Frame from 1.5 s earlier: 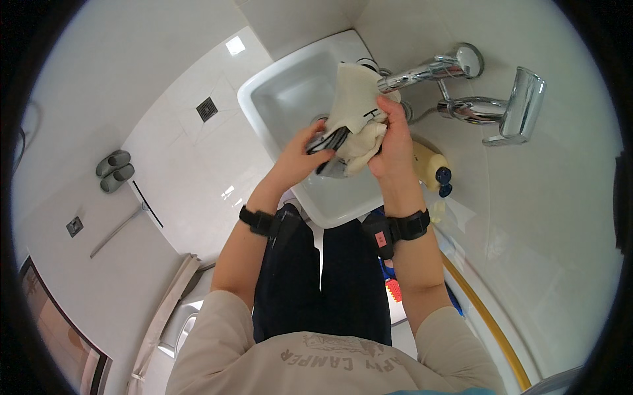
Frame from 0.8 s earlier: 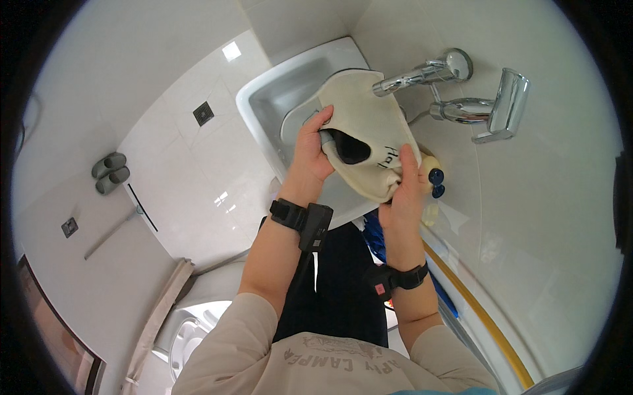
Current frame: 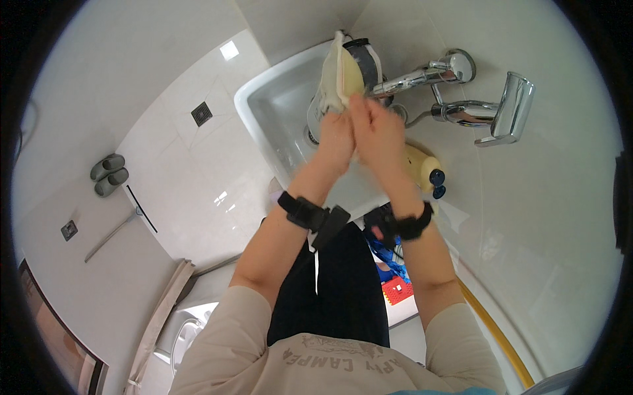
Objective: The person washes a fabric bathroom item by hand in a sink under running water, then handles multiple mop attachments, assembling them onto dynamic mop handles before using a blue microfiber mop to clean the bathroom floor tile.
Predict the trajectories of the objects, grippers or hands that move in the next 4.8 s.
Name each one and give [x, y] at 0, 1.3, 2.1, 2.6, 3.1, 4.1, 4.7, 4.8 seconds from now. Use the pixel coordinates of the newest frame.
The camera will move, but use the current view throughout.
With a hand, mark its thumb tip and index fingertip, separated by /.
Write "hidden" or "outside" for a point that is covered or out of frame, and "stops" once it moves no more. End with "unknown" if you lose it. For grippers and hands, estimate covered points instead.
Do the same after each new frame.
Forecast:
bunch of cream, gray and black fabric face masks: [343, 79] [355, 109] [351, 104] [335, 99] [342, 93] [351, 122] [343, 124] [342, 125]
left hand: [361, 105]/[368, 105] [338, 96]/[357, 92] [337, 94]/[362, 91] [317, 77]/[346, 78] [347, 96]/[364, 100] [300, 80]/[325, 77] [313, 95]/[330, 104] [313, 98]/[328, 108]
right hand: [353, 104]/[356, 115] [369, 108]/[386, 112] [373, 96]/[367, 105] [366, 101]/[354, 95] [357, 86]/[363, 99] [394, 112]/[379, 107] [356, 120]/[357, 116] [355, 119]/[358, 115]

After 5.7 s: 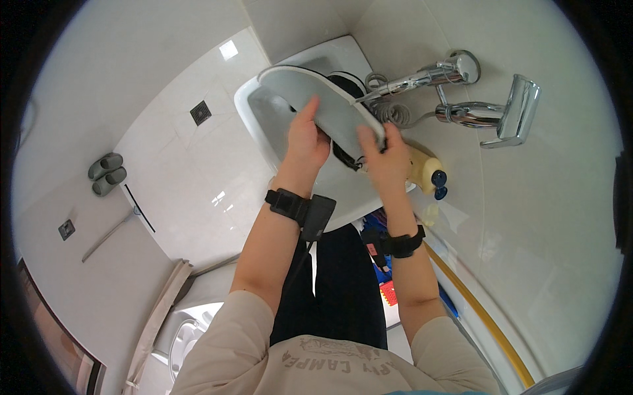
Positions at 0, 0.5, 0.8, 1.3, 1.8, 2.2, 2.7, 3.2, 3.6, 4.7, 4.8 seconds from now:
bunch of cream, gray and black fabric face masks: [333, 112] [330, 95] [325, 94] [326, 86] [348, 108] [335, 98] [330, 94] [341, 84] [342, 96] [334, 90] [336, 90]
left hand: [314, 98]/[326, 96] [330, 99]/[350, 101] [329, 100]/[346, 98] [342, 95]/[354, 106] [319, 81]/[340, 80] [330, 81]/[338, 86] [330, 93]/[359, 96] [308, 74]/[336, 63] [324, 75]/[341, 68] [320, 89]/[340, 90] [315, 80]/[333, 74]
right hand: [371, 128]/[367, 127] [347, 87]/[348, 101] [354, 87]/[354, 100] [345, 90]/[369, 80] [364, 109]/[355, 115] [383, 105]/[379, 108] [355, 86]/[354, 103] [374, 105]/[373, 106] [372, 102]/[357, 102] [367, 95]/[366, 104] [371, 110]/[368, 108]

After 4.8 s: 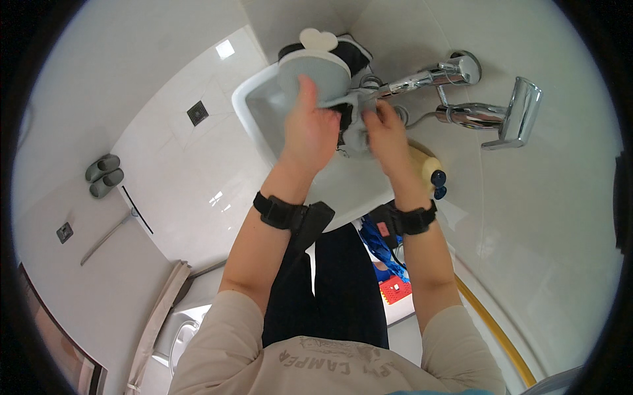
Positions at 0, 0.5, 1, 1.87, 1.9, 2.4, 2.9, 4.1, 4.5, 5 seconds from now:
bunch of cream, gray and black fabric face masks: [334, 89] [339, 89] [335, 76] [343, 97] [343, 97] [346, 115] [355, 140] [350, 116] [350, 111] [354, 102]
left hand: [313, 79]/[331, 73] [294, 65]/[318, 56] [333, 79]/[348, 80] [346, 96]/[360, 98] [344, 95]/[359, 100] [318, 75]/[344, 76] [358, 107]/[346, 113] [344, 93]/[374, 109] [329, 84]/[361, 84] [357, 113]/[361, 93]
right hand: [370, 109]/[366, 107] [376, 112]/[379, 106] [359, 81]/[354, 99] [368, 73]/[380, 81] [366, 74]/[379, 80] [377, 95]/[370, 104] [363, 104]/[357, 104] [363, 100]/[372, 111] [370, 102]/[377, 104] [381, 137]/[390, 123]

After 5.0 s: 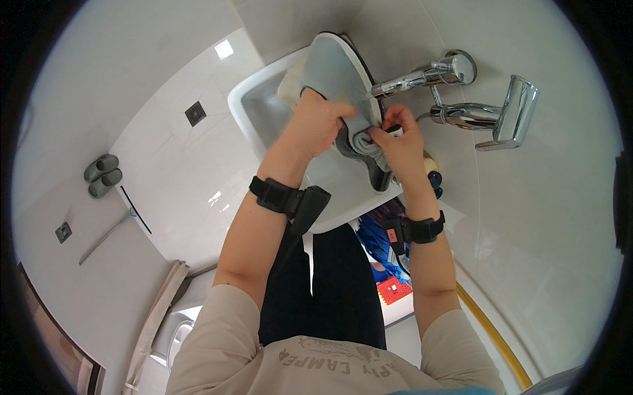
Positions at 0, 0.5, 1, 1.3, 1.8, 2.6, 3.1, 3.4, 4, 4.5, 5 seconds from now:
bunch of cream, gray and black fabric face masks: [345, 99] [351, 108] [355, 123] [343, 108] [325, 103] [350, 127] [339, 105] [334, 105] [338, 114] [354, 125] [326, 115]
left hand: [348, 109]/[352, 90] [367, 146]/[377, 121] [300, 78]/[322, 70] [317, 82]/[331, 77] [331, 95]/[348, 94] [295, 85]/[329, 84] [324, 89]/[352, 86] [328, 85]/[348, 81] [351, 97]/[354, 87] [320, 123]/[312, 108] [273, 81]/[289, 77]
right hand: [372, 132]/[381, 119] [369, 104]/[370, 98] [390, 105]/[381, 101] [367, 98]/[366, 96] [349, 88]/[355, 94] [383, 118]/[377, 113] [352, 101]/[354, 101] [352, 92]/[350, 107] [375, 114]/[367, 103] [378, 117]/[367, 115] [378, 109]/[366, 106]

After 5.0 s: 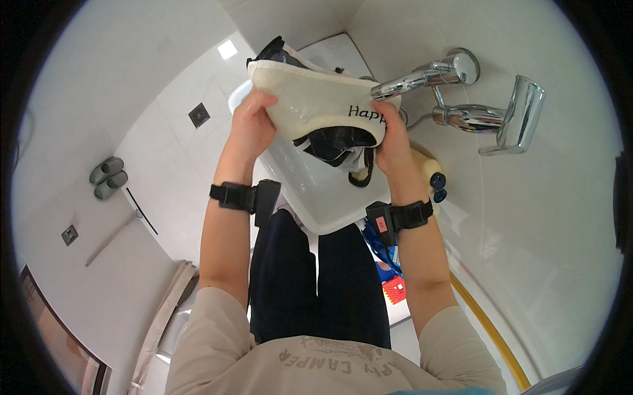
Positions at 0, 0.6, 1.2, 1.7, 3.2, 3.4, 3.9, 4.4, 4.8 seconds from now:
bunch of cream, gray and black fabric face masks: [324, 112] [316, 106] [320, 105] [325, 101] [348, 105] [346, 106] [345, 87] [349, 93] [352, 92]
left hand: [271, 81]/[287, 76] [287, 117]/[289, 101] [301, 88]/[296, 78] [317, 70]/[319, 76] [340, 67]/[355, 80] [355, 66]/[361, 65] [360, 57]/[364, 54] [377, 63]/[352, 60] [375, 64]/[360, 63]
right hand: [376, 104]/[365, 102] [384, 102]/[375, 86] [372, 104]/[363, 95] [347, 92]/[348, 90] [361, 71]/[365, 61] [373, 84]/[368, 79] [329, 117]/[359, 81] [334, 109]/[351, 99] [337, 109]/[356, 93]

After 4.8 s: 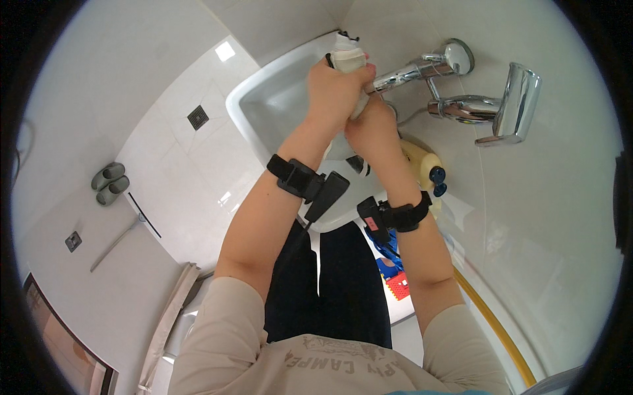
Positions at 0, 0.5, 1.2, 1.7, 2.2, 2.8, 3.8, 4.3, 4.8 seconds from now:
bunch of cream, gray and black fabric face masks: [352, 95] [351, 105] [343, 91] [339, 109] [353, 86] [332, 78] [331, 108] [315, 129] [313, 116]
left hand: [373, 66]/[359, 66] [374, 63]/[360, 72] [353, 105]/[358, 101] [314, 72]/[344, 75] [356, 62]/[372, 73] [340, 58]/[347, 57] [326, 131]/[334, 105] [296, 77]/[323, 75] [317, 96]/[317, 80]
right hand: [339, 113]/[357, 96] [331, 118]/[343, 110] [337, 88]/[342, 73] [339, 151]/[364, 103] [352, 132]/[357, 115] [331, 139]/[341, 104] [365, 104]/[369, 79] [339, 98]/[353, 77] [327, 95]/[341, 91]

